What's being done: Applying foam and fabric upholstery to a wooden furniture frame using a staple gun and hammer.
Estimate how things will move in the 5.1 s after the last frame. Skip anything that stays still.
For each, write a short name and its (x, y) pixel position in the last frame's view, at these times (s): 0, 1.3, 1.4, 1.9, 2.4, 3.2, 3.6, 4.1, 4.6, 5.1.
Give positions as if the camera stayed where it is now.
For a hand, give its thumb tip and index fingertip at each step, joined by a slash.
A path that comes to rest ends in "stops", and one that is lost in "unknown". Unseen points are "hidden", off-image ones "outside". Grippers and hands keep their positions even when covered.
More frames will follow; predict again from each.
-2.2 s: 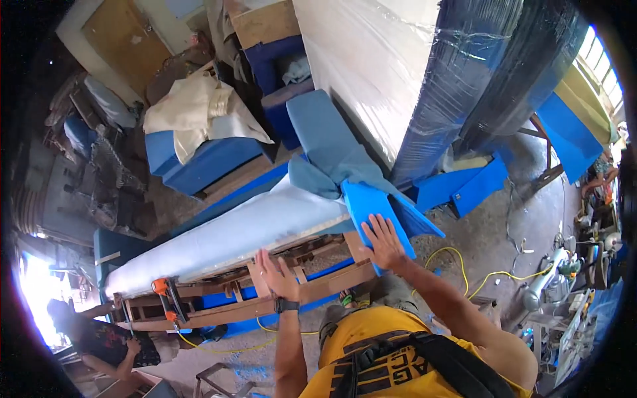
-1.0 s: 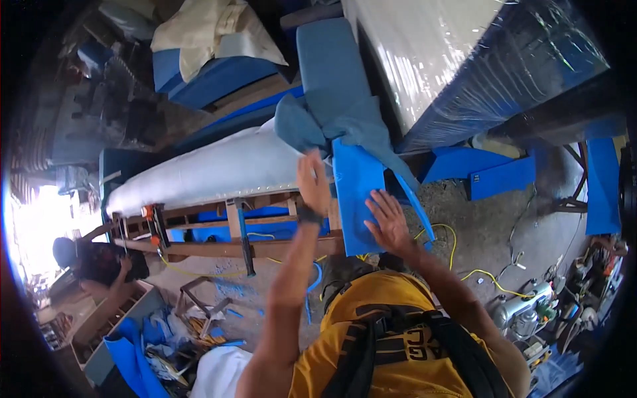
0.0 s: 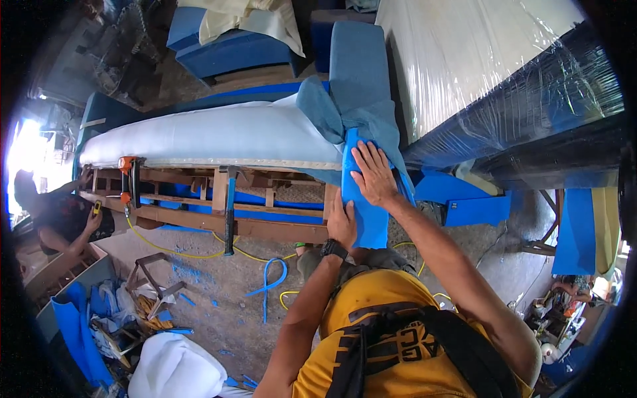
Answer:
right hand: (354, 173)/(356, 148) (366, 166)/(378, 137) (365, 167)/(378, 137) unknown

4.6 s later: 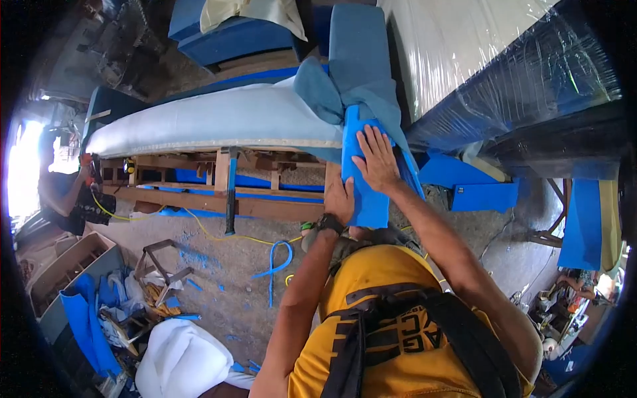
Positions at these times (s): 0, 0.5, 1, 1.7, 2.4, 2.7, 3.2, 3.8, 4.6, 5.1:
blue-handled claw hammer: (232, 189) (232, 189) (232, 189) (232, 189) (232, 189) (232, 189) (232, 189) (232, 189) (232, 189) (261, 178)
bright blue foam piece: (365, 169) (368, 171) (368, 169) (378, 174) (381, 173) (381, 172) (354, 177) (359, 174) (357, 181) (357, 181)
left hand: (349, 181)/(341, 170) (338, 200)/(336, 189) (352, 202)/(336, 182) (345, 201)/(332, 180) (322, 192)/(309, 183) (332, 197)/(324, 185) (326, 217)/(315, 198) (290, 278)/(289, 276) (290, 298)/(290, 296) (225, 267)/(227, 265)
right hand: (356, 157)/(360, 132) (349, 163)/(352, 139) (349, 164)/(353, 138) (337, 163)/(346, 137) (344, 194)/(351, 171) (351, 197)/(357, 175) (352, 174)/(360, 153) (368, 166)/(375, 146) (321, 172)/(328, 154) (285, 167)/(299, 152)

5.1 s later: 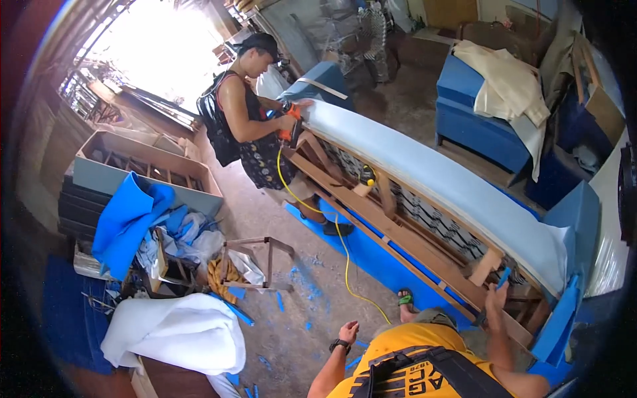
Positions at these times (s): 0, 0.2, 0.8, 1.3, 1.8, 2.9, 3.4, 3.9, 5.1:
blue-handled claw hammer: (497, 290) (502, 289) (426, 268) hidden hidden hidden hidden (310, 294) (306, 265)
left hand: (356, 324)/(356, 322) (354, 317)/(352, 315) (333, 308)/(333, 306) (302, 342)/(303, 343) (303, 316)/(305, 318) (263, 350)/(266, 350) (263, 309)/(265, 308) (263, 307)/(265, 310) (250, 247)/(252, 248)
right hand: (492, 284)/(506, 278) (498, 288)/(509, 281) (436, 276)/(448, 265) (385, 293)/(390, 290) (362, 269)/(366, 267) (334, 284)/(338, 285) (328, 290)/(332, 291) (325, 308)/(332, 309) (324, 282)/(327, 285)

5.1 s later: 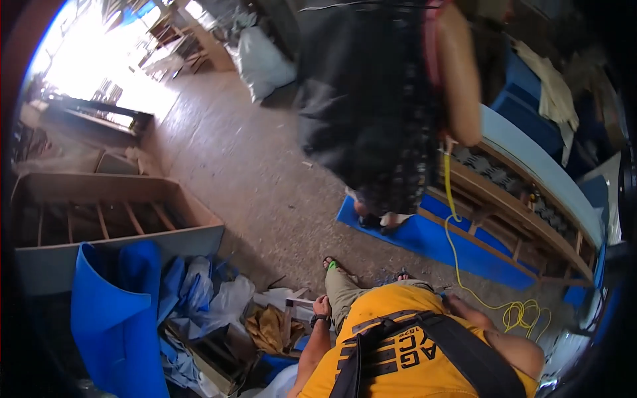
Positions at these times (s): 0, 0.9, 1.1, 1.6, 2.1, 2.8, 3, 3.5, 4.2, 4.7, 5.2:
blue-handled claw hammer: (446, 298) hidden hidden (321, 219) (311, 203) (298, 183) hidden hidden hidden hidden hidden
long white cardboard strip: (351, 35) (351, 35) (351, 35) (351, 35) (351, 35) (393, 25) (386, 10) (392, 16) (410, 26) (410, 26) (404, 23)
left hand: (326, 296)/(325, 295) (265, 242)/(267, 241) (249, 212)/(251, 211) (245, 181)/(246, 180) (275, 127)/(277, 126) (358, 73)/(361, 75) (371, 66)/(374, 69) (401, 69)/(410, 67) (419, 70)/(428, 70) stops
right hand: (445, 301)/(446, 303) (356, 258)/(358, 263) (348, 241)/(349, 246) (315, 224)/(315, 229) (287, 210)/(285, 213) (289, 175)/(287, 177) (278, 160)/(275, 162) (274, 138)/(271, 141) (279, 132)/(275, 137) stops

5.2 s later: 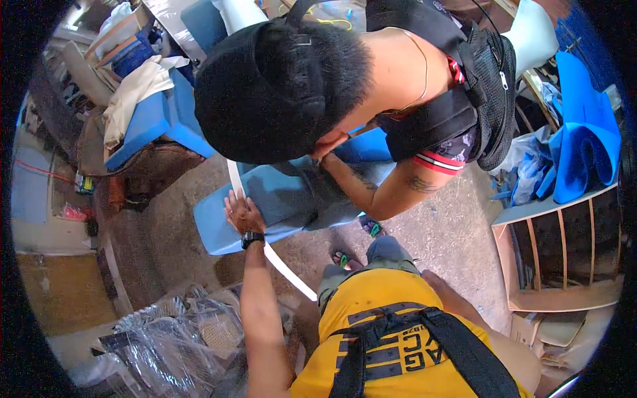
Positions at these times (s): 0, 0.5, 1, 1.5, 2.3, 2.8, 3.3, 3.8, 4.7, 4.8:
blue-handled claw hammer: hidden hidden hidden hidden hidden hidden hidden hidden (400, 225) (394, 206)
long white cardboard strip: (240, 201) (240, 214) (240, 214) (241, 214) (242, 211) (242, 211) (241, 212) (238, 215) (239, 207) (241, 203)
right hand: (411, 279)/(418, 276) (410, 287)/(418, 283) (409, 287)/(416, 284) (410, 284)/(415, 284) (409, 286)/(417, 283) (412, 285)/(419, 282) (409, 285)/(415, 281) (407, 289)/(415, 285) (403, 238)/(407, 241) (395, 224)/(399, 226)

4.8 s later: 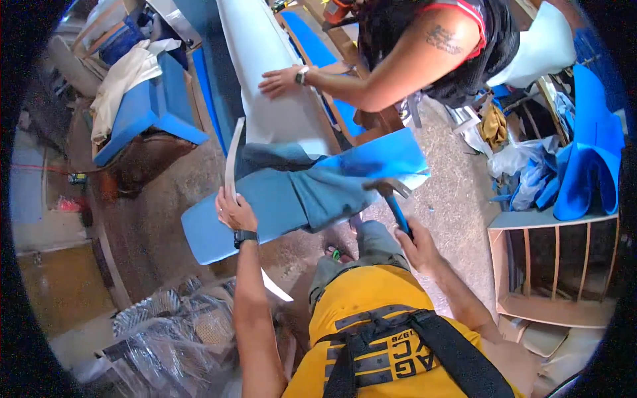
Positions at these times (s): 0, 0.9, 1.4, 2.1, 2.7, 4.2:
blue-handled claw hammer: (397, 212) (370, 154) (384, 137) (363, 132) (353, 121) (338, 93)
left hand: (238, 197)/(228, 186) (237, 204)/(228, 192) (238, 204)/(228, 191) (238, 206)/(228, 194) stops
right hand: (398, 232)/(402, 233) (377, 174)/(379, 167) (376, 160)/(381, 155) (368, 149)/(377, 151) (359, 135)/(368, 135) (345, 108)/(354, 107)

